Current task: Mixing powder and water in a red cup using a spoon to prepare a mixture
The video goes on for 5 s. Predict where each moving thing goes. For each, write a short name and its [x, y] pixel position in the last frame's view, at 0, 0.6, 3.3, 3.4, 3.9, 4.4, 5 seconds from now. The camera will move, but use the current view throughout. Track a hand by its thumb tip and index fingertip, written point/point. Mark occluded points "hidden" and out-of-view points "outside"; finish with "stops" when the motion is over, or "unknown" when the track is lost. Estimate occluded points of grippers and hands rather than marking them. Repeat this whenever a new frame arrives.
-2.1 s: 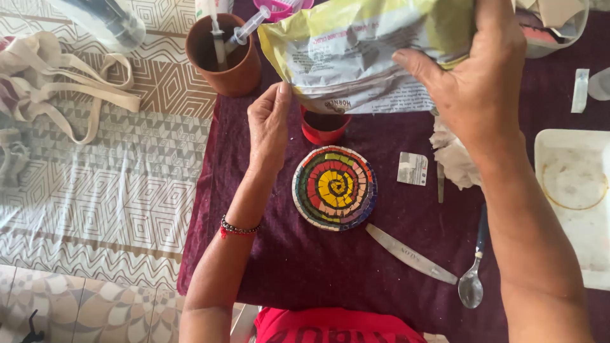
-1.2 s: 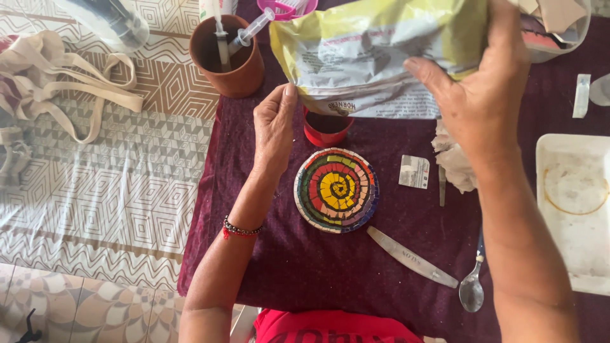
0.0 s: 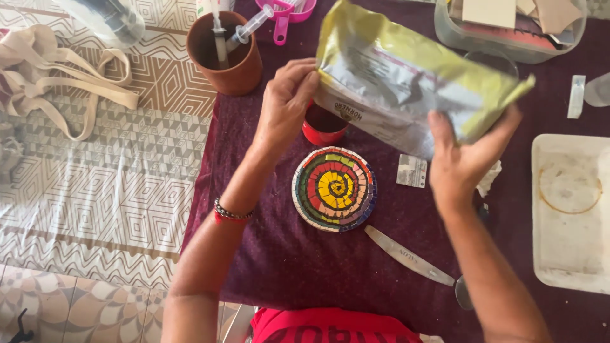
yellow and white powder bag: [410, 84] [402, 101] [341, 29] stops
red cup: [325, 125] [325, 125] [383, 102] [391, 119] [390, 127] [390, 127] [364, 153]
round spiral mosaic piece: [334, 189] [334, 189] [334, 189] [334, 189] [336, 189] [332, 187] [274, 137]
left hand: [316, 76]/[324, 71] [354, 63]/[357, 67] unknown
right hand: [438, 113]/[496, 93] [422, 146]/[447, 133] [381, 132]/[390, 126] [391, 143]/[398, 137] [386, 112]/[405, 93] [354, 122]/[362, 80] [346, 182]/[379, 109]

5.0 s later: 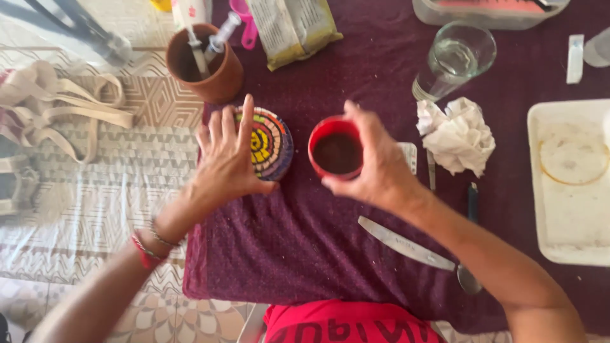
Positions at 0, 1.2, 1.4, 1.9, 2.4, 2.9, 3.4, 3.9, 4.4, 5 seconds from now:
clear drinking glass: [453, 62] [428, 72] [390, 89] [377, 109] [386, 110] [380, 106] [372, 87] [257, 73] [283, 141] [288, 143]
blue-handled metal spoon: [471, 248] [471, 248] [466, 244] [393, 210] [420, 44] outside [509, 37] [407, 101] [361, 117] [347, 126]
left hand: [275, 192]/[246, 99] [469, 255]/[482, 259] [475, 241]/[484, 240] [404, 204]/[415, 197] [420, 40]/[415, 52] [373, 143]/[380, 48] [368, 120]/[378, 60] [293, 103]/[231, 33] [312, 163]/[254, 108] [310, 152]/[257, 120]
right hand: [327, 180]/[347, 106] [398, 89]/[444, 41] [372, 115]/[398, 60] [382, 150]/[396, 62] [452, 71]/[448, 34] outside [607, 43]/[601, 19] [479, 89]/[473, 90] [415, 106]/[406, 107] [372, 125]/[369, 119]

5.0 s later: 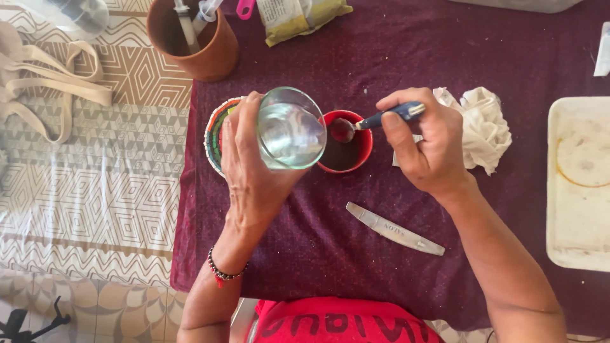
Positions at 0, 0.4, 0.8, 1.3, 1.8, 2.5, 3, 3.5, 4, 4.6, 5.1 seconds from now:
clear drinking glass: [289, 130] [289, 130] [290, 133] [297, 135] [285, 138] [290, 141] [290, 142] [291, 143] [298, 146] [308, 147] [290, 140]
blue-handled metal spoon: [372, 122] [373, 121] [372, 122] [371, 122] [356, 137] [359, 151] [361, 136] [364, 134] [363, 144] [383, 120] [360, 129]
left hand: [314, 141]/[254, 103] [315, 141]/[254, 90] [313, 140]/[264, 101] [312, 139]/[276, 103] [327, 159]/[248, 105] [333, 162]/[258, 106] [332, 165]/[257, 107] [331, 163]/[258, 108] [329, 159]/[270, 110] [324, 156]/[286, 110] [325, 157]/[250, 104]
right hand: [389, 115]/[384, 106] [388, 113]/[383, 107] [384, 117]/[380, 109] [381, 118]/[379, 110] [359, 147]/[350, 130] [363, 156]/[359, 145] [360, 146]/[361, 127] [365, 137]/[364, 124] [361, 143]/[361, 131] [400, 112]/[403, 105] [364, 135]/[361, 121]

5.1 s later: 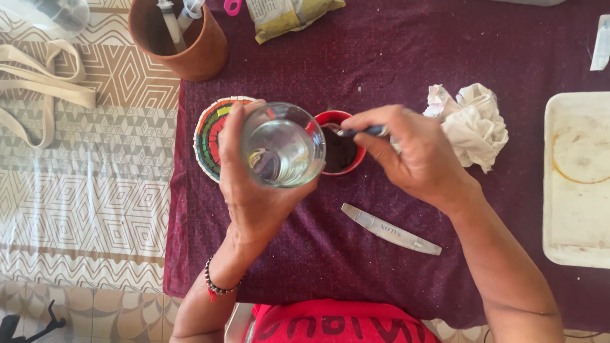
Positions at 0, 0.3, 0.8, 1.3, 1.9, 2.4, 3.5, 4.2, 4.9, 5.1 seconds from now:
red cup: [336, 143] [336, 143] [336, 143] [336, 143] [336, 143] [336, 143] [351, 163] stops
clear drinking glass: [281, 146] [266, 147] [267, 149] [271, 150] [287, 39] [312, 50] stops
blue-handled metal spoon: [355, 132] [351, 157] [345, 159] [351, 151] [357, 146] [348, 140] [366, 165] [380, 156] [362, 174] [369, 177]
left hand: [319, 161]/[238, 108] [315, 161]/[213, 109] [317, 167]/[217, 112] [319, 167]/[222, 114] [329, 74]/outside [338, 77]/outside [363, 183]/[329, 135] [360, 180]/[328, 137] [359, 180]/[330, 138] [359, 177]/[335, 141]
right hand: [359, 139]/[355, 125] [353, 164]/[353, 151] [350, 173]/[350, 161] [351, 160]/[351, 146] [357, 145]/[357, 134] [353, 156]/[347, 137] [369, 179]/[372, 170] [383, 157]/[390, 148] [366, 197]/[368, 187] [369, 195]/[374, 187]

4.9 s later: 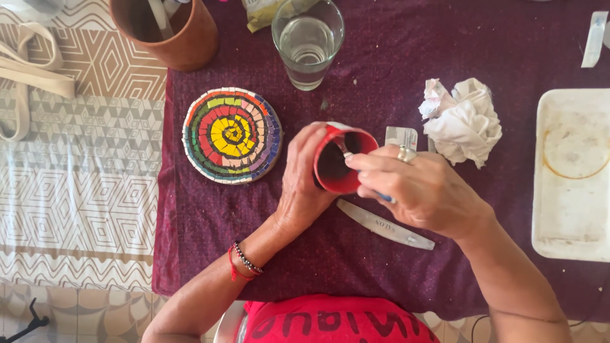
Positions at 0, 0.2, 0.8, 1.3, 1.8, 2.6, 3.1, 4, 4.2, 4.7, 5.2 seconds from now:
red cup: [346, 160] [349, 161] [340, 161] [342, 162] [344, 167] [351, 166] [352, 174] [349, 173] [350, 172] [352, 172] [355, 175]
blue-handled metal spoon: [360, 170] [367, 173] [348, 179] [356, 173] [370, 170] [347, 183] [378, 167] [371, 179] [385, 174] [389, 168] [395, 175]
left hand: [355, 175]/[326, 132] [355, 172]/[331, 135] [354, 179]/[321, 131] [357, 180]/[328, 133] [357, 183]/[334, 134] [349, 170]/[331, 136] [357, 181]/[334, 139] [360, 190]/[336, 137] [359, 188]/[336, 137] [363, 191]/[342, 139] [362, 196]/[348, 141]
right hand: [363, 193]/[366, 183] [366, 191]/[372, 183] [353, 201]/[356, 192] [370, 198]/[368, 194] [387, 191]/[393, 187] [343, 218]/[351, 209] [395, 162]/[390, 165] [371, 179]/[374, 179] [397, 182]/[395, 177] [379, 186]/[384, 171] [399, 189]/[399, 179]

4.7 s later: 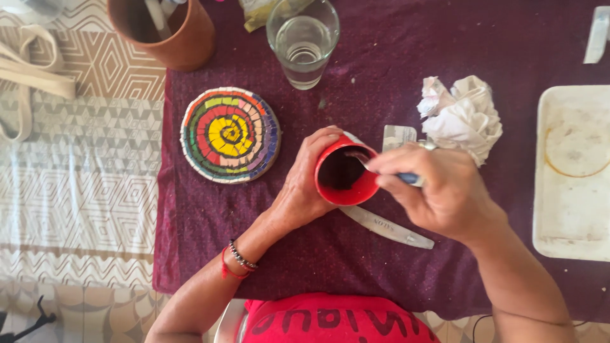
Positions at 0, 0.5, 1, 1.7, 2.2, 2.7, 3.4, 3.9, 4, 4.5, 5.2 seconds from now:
red cup: [346, 172] [349, 176] [349, 172] [348, 162] [343, 143] stops
clear drinking glass: [303, 43] [303, 43] [303, 43] [303, 43] [303, 43] [302, 47] [284, 60] [301, 92] [304, 97] [318, 104] [311, 38]
blue-handled metal spoon: [382, 169] [387, 176] [377, 190] [350, 174] [398, 134] [415, 139] [406, 124] [392, 127] [391, 127] [388, 129] [376, 131]
left hand: [359, 192]/[337, 140] [358, 196]/[343, 142] [356, 196]/[342, 141] [353, 189]/[327, 133] [355, 174]/[321, 115] [318, 84]/[241, 7] [297, 96]/[262, 8] [316, 116]/[289, 41] [321, 118]/[296, 46] [319, 116]/[311, 54] [326, 82]/outside
right hand: [372, 187]/[377, 172] [392, 189]/[392, 180] [372, 200]/[373, 189] [349, 203]/[361, 191] [434, 107]/[424, 119] [470, 123]/[457, 125] [431, 113]/[432, 114] [407, 121]/[413, 115] [403, 122]/[411, 116] [399, 124]/[406, 116] [375, 132]/[375, 121]

